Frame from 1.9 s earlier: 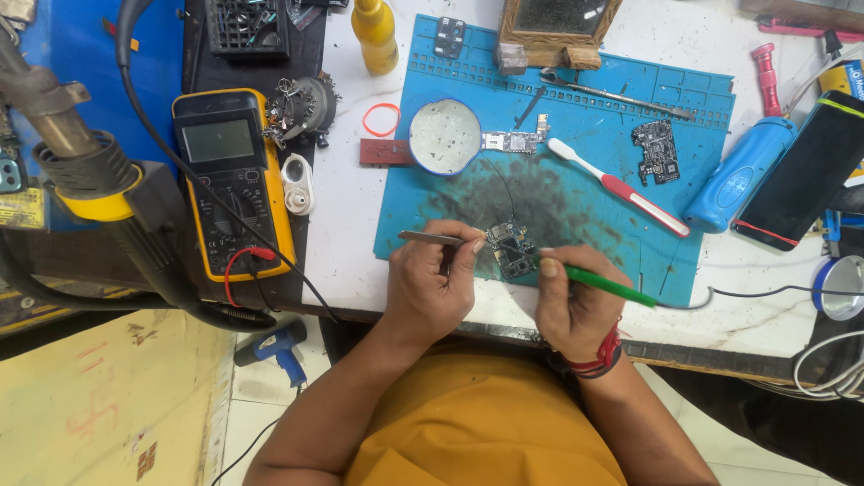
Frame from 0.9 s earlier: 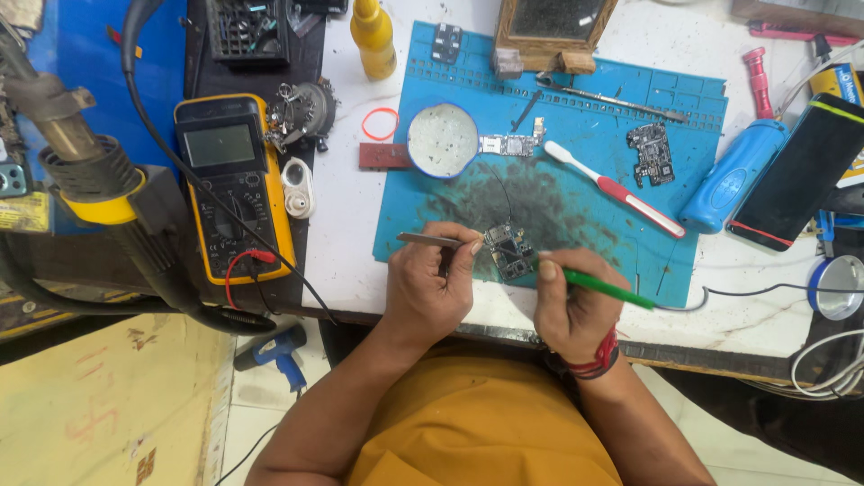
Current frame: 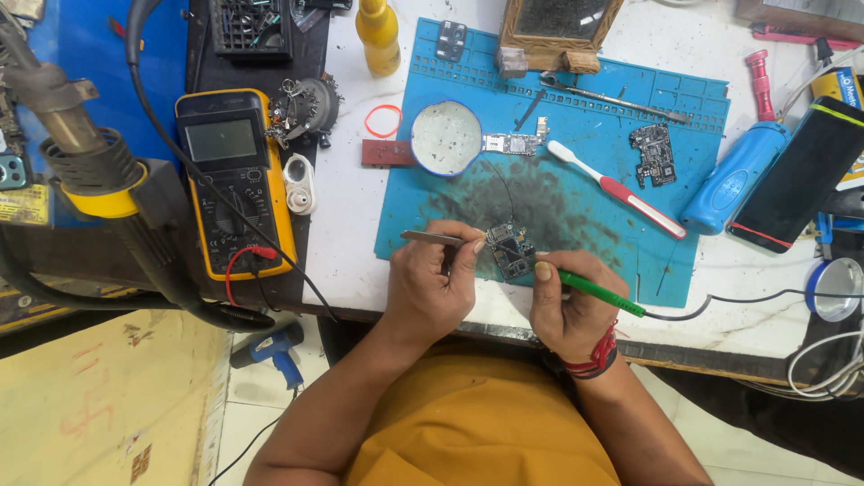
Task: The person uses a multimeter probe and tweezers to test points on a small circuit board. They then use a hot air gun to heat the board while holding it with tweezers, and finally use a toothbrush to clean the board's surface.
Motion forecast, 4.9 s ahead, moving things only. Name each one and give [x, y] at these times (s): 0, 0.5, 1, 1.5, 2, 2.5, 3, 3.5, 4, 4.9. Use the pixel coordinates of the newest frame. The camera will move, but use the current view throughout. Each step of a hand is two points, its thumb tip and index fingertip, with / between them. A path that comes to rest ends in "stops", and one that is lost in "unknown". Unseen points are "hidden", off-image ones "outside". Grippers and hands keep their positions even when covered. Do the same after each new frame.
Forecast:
metal tweezers: [440, 239] [427, 234] [410, 237] [434, 235] [452, 238] stops
green-handled corded soldering probe: [582, 283] [557, 269] [537, 253] [589, 276] [611, 273] [608, 272] [608, 271] [603, 275] stops
left hand: [478, 238]/[471, 238] [467, 235]/[463, 231] [456, 235]/[450, 225] [478, 235]/[476, 226] [491, 238]/[489, 236] stops
right hand: [543, 260]/[545, 258] [524, 268]/[540, 238] [491, 287]/[523, 226] [564, 255]/[577, 227] [589, 256]/[579, 254] [583, 251]/[576, 252] [583, 252]/[578, 250] [579, 254]/[573, 254] stops

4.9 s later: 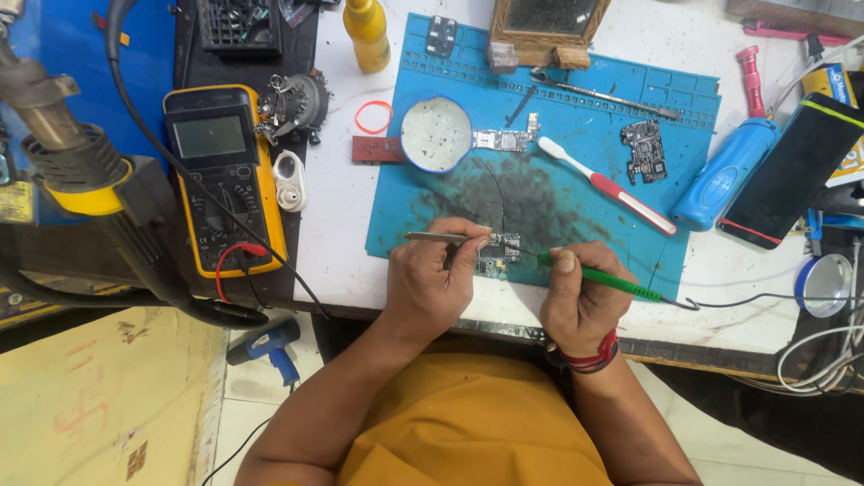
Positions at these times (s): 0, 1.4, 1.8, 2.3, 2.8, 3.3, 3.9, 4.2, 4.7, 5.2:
metal tweezers: [444, 238] [434, 229] [433, 230] [424, 233] [434, 235] stops
green-handled corded soldering probe: [591, 274] [535, 256] [548, 250] [552, 253] [560, 301] stops
left hand: [482, 236]/[477, 234] [472, 232]/[465, 227] [473, 233]/[464, 228] [466, 231]/[459, 224] [473, 234]/[467, 229] stops
right hand: [567, 252]/[561, 253] [497, 278]/[510, 231] [507, 268]/[522, 222] [526, 264]/[556, 218] [533, 274]/[541, 272] stops

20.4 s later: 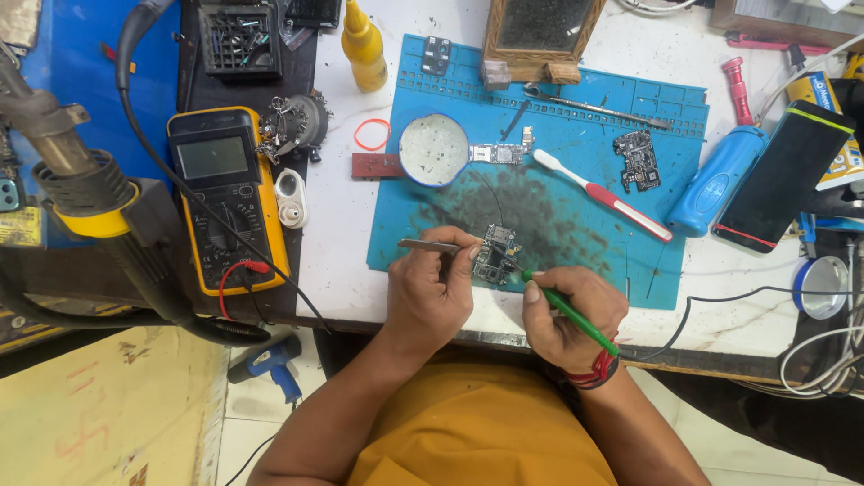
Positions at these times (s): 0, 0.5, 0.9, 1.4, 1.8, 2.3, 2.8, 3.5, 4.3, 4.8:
green-handled corded soldering probe: [560, 304] [560, 305] [559, 303] [560, 305] [559, 305] [561, 307] [559, 304] [617, 322] hidden hidden
right hand: [533, 281]/[542, 278] [533, 281]/[541, 280] [533, 281]/[539, 279] [532, 281]/[541, 278] [532, 281]/[540, 278] [533, 281]/[540, 279] [533, 282]/[541, 279] [591, 290]/[596, 284] outside outside

